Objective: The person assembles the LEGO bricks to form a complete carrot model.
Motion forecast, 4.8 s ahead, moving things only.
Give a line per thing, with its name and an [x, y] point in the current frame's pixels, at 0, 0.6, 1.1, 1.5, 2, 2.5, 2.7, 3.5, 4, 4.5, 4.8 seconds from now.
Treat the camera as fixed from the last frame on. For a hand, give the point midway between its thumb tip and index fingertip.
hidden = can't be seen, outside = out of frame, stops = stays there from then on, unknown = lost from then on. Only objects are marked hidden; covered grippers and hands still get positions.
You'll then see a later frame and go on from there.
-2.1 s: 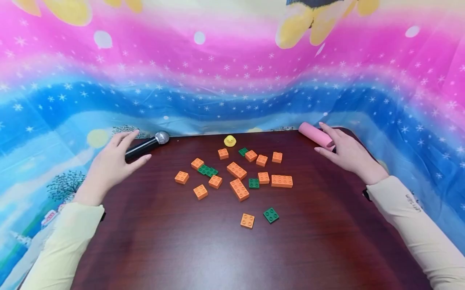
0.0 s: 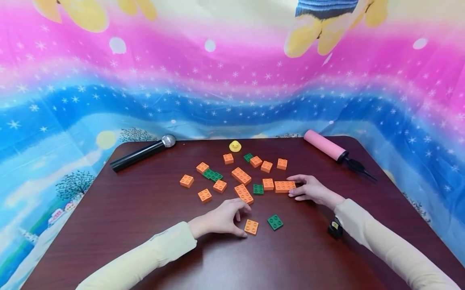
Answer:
flat light-orange square LEGO plate: [251, 227] [253, 225] [254, 218] [254, 214] [256, 209] [257, 212] stops
long orange LEGO brick: [285, 187] [285, 187] [285, 186] [286, 185] [274, 189] [260, 204] stops
left hand: [245, 223] [250, 223] [250, 217] [249, 215] [251, 210] [253, 208] [250, 207] stops
right hand: [285, 184] [284, 185] [284, 185] [286, 184] [274, 188] [260, 202] [258, 202] stops

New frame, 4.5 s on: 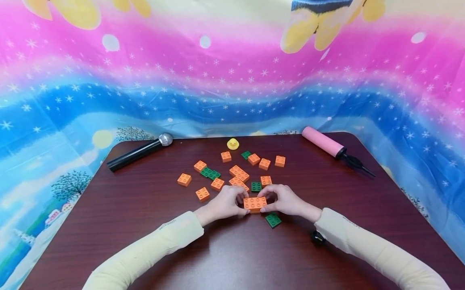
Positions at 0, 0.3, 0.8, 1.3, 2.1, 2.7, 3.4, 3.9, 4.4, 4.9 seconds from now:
long orange LEGO brick: [239, 173] [239, 173] [239, 173] [239, 173] [239, 173] [239, 173] [239, 173] [241, 172] [257, 176] [267, 191]
right hand: [255, 203] [255, 204] [254, 204] [254, 204] [249, 173] [244, 172] [239, 175] [241, 174] [258, 178] [271, 192]

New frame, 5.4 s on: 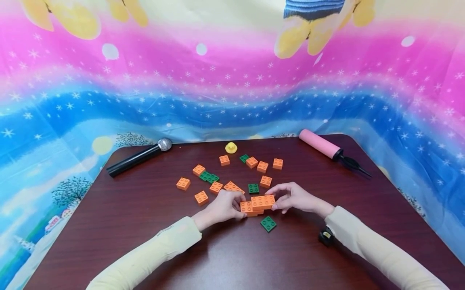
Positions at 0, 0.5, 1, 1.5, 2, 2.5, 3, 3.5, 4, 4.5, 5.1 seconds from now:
left hand: [243, 209] [243, 209] [242, 209] [242, 209] [243, 210] [242, 210] [230, 189] [231, 188] [230, 190] stops
right hand: [266, 200] [264, 201] [263, 203] [263, 204] [258, 202] [251, 204] stops

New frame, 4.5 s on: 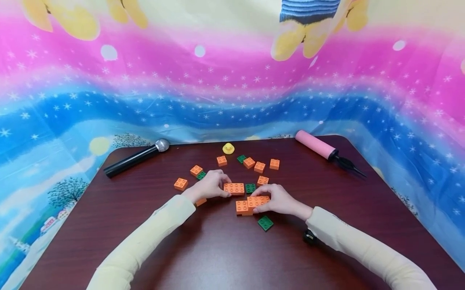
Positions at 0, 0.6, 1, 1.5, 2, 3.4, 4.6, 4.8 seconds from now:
long orange LEGO brick: [234, 188] [233, 191] [235, 199] stops
left hand: [228, 189] [227, 192] [230, 200] [233, 200] [234, 201] [229, 197] [196, 198] [196, 196]

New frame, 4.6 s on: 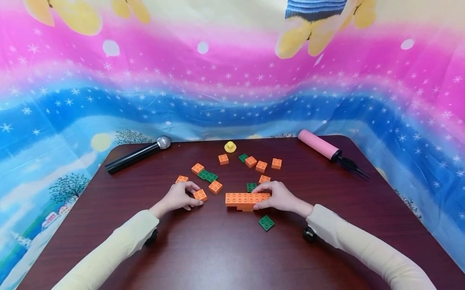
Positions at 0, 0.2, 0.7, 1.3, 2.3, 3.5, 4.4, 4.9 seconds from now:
small square orange LEGO brick: [200, 195] [200, 195] [211, 190] [228, 192] [232, 195] stops
left hand: [198, 196] [197, 194] [208, 190] [226, 193] [230, 197] stops
right hand: [248, 199] [248, 200] [248, 200] [248, 200] [248, 200] [248, 200] [252, 194] [265, 177]

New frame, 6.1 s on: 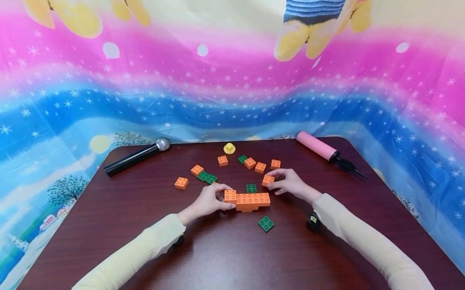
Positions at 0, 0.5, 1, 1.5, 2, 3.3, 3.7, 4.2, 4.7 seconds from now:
small square orange LEGO brick: [268, 180] [267, 190] [264, 193] stops
right hand: [263, 180] [261, 189] [259, 193] [259, 194] [258, 194] stops

